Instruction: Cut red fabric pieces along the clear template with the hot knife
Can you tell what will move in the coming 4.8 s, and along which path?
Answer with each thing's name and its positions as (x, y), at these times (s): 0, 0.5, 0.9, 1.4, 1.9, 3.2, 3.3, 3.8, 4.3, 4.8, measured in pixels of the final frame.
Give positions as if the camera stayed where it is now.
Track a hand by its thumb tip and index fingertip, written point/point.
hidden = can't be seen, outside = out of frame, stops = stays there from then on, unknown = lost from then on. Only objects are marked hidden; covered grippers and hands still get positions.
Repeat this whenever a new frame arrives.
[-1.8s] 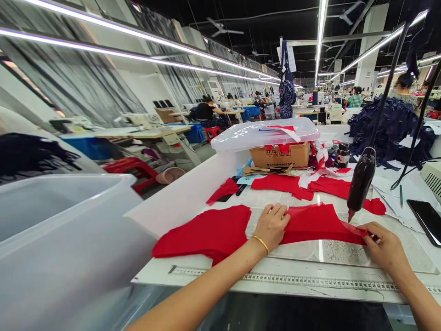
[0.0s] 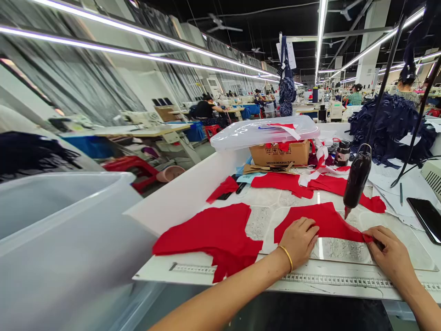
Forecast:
black hot knife: (357, 179) (357, 179) (357, 179) (357, 179) (357, 179) (404, 189) (405, 188) (404, 191) (384, 178) (351, 165)
red fabric piece with narrow strap: (319, 222) (322, 222) (320, 223) (318, 221) (311, 222) (308, 224) stops
left hand: (315, 234)/(319, 230) (324, 214)/(326, 204) (327, 228)/(323, 207) (321, 238)/(317, 215) (351, 278)/(349, 239) (377, 299)/(373, 252) (376, 298)/(373, 251) (377, 296)/(373, 251) (342, 255)/(338, 224) (340, 247)/(333, 221)
right hand: (367, 236)/(362, 236) (366, 236)/(360, 236) (365, 235)/(360, 236) (368, 233)/(363, 234) (375, 221)/(371, 219) (374, 192)/(392, 195) (375, 192)/(392, 194) (372, 193)/(386, 195) (360, 180)/(370, 175) (331, 167)/(341, 163)

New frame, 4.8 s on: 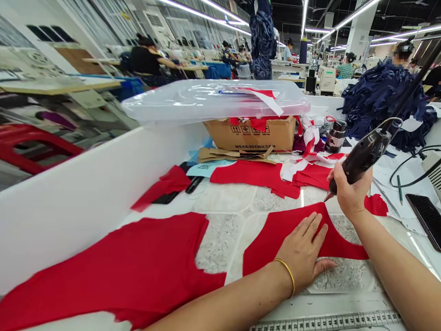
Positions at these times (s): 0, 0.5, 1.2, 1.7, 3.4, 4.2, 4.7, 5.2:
black hot knife: (360, 160) (359, 161) (321, 202) (183, 251) (186, 256) (268, 180) (260, 191) (236, 212)
left hand: (336, 266)/(326, 226) (335, 264)/(327, 227) (328, 313)/(314, 249) (328, 308)/(316, 250) (328, 302)/(313, 247) (319, 297)/(307, 240) (320, 294)/(307, 244) (322, 295)/(310, 239)
right hand: (333, 162)/(344, 155) (333, 164)/(345, 157) (324, 181)/(339, 172) (223, 228)/(245, 206) (232, 223)/(254, 201) (257, 177)/(276, 175) (251, 191)/(267, 188) (239, 209)/(257, 192)

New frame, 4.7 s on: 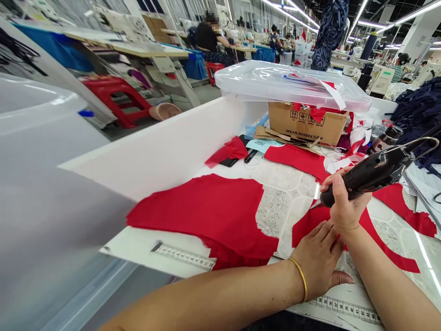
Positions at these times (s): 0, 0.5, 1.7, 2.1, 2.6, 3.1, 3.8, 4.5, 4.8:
black hot knife: (367, 175) (365, 186) (387, 170) (406, 174) (425, 176) (431, 180) (402, 228) (413, 232) (417, 230)
left hand: (358, 284)/(345, 237) (359, 285)/(350, 233) (353, 276)/(341, 230) (354, 274)/(341, 229) (352, 271)/(339, 228) (342, 246)/(336, 220) (317, 216)/(322, 213) (323, 222)/(327, 225) (325, 224)/(330, 227)
right hand: (334, 174)/(342, 175) (332, 186)/(340, 176) (359, 166)/(368, 169) (377, 167)/(385, 171) (398, 168)/(408, 172) (403, 170)/(413, 173) (358, 223)/(361, 204) (378, 221)/(386, 211) (377, 222)/(385, 214)

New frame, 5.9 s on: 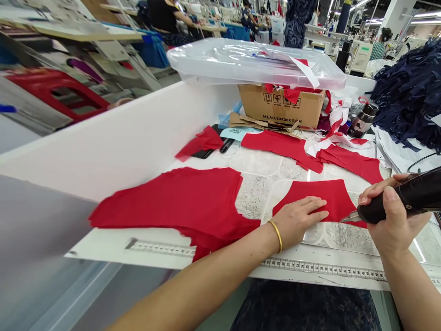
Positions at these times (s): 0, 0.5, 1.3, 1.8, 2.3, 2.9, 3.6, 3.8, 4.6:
black hot knife: (403, 198) (418, 200) outside outside outside (429, 189) stops
red fabric piece with narrow strap: (320, 198) (320, 198) (320, 198) (320, 200) (321, 202) (290, 206) (191, 200) (204, 201) (176, 194)
left hand: (305, 219)/(327, 216) (307, 222)/(327, 217) (324, 230)/(344, 220) (296, 206)/(304, 199) (288, 205)/(281, 210) (255, 194)/(243, 201) (125, 172)/(129, 175) (132, 194)/(140, 195) (270, 175)/(272, 178)
right hand: (384, 185)/(395, 179) (401, 187)/(410, 183) outside outside (431, 196)/outside (353, 235)/(356, 225) (248, 224)/(251, 228) (261, 229)/(262, 227) (339, 207)/(337, 203)

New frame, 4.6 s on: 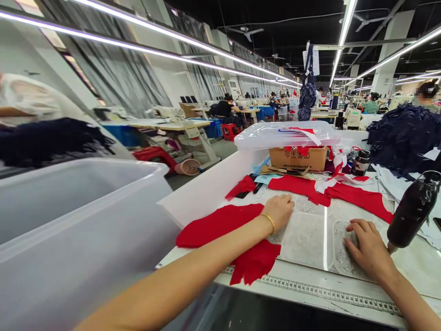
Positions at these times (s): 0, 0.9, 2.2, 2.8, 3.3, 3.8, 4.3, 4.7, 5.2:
red fabric panel: (358, 198) (360, 197) (324, 241) (328, 280) (329, 248) (332, 248) (331, 249) (332, 245) (331, 244)
left hand: (288, 209)/(290, 211) (337, 188)/(334, 192) (283, 232)/(287, 235) (294, 265)/(281, 268) (297, 224)/(299, 225) (304, 245)/(312, 239) (303, 242)/(311, 235) (302, 239)/(309, 232) (318, 208)/(321, 208)
right hand: (348, 235)/(346, 232) (361, 231)/(358, 229) (365, 255)/(365, 264) (424, 279)/(422, 287) (374, 233)/(376, 233) (383, 238)/(378, 239) (390, 236)/(382, 228) (383, 235)/(375, 228) (396, 236)/(394, 231)

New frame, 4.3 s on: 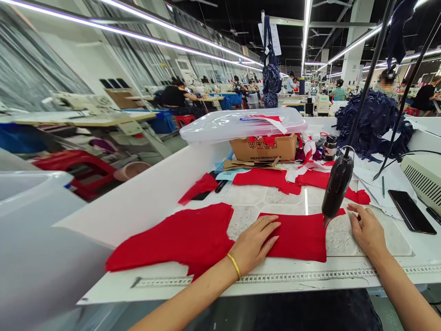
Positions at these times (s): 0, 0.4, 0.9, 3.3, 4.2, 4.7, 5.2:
black hot knife: (338, 186) (338, 186) (338, 186) (338, 186) (338, 186) (338, 186) (358, 177)
sheer red mesh panel: (265, 178) (265, 178) (262, 178) (272, 296) (301, 234) (308, 231) (289, 229)
left hand: (272, 235)/(281, 226) (272, 232)/(279, 223) (288, 199)/(292, 198) (265, 267)/(249, 270) (283, 217)/(279, 219) (299, 230)/(306, 219) (339, 234)/(341, 215)
right hand: (352, 213)/(346, 207) (347, 213)/(341, 208) (355, 213)/(353, 209) (352, 245)/(362, 257) (340, 206)/(344, 211) (349, 189)/(347, 181) (342, 186)/(347, 181)

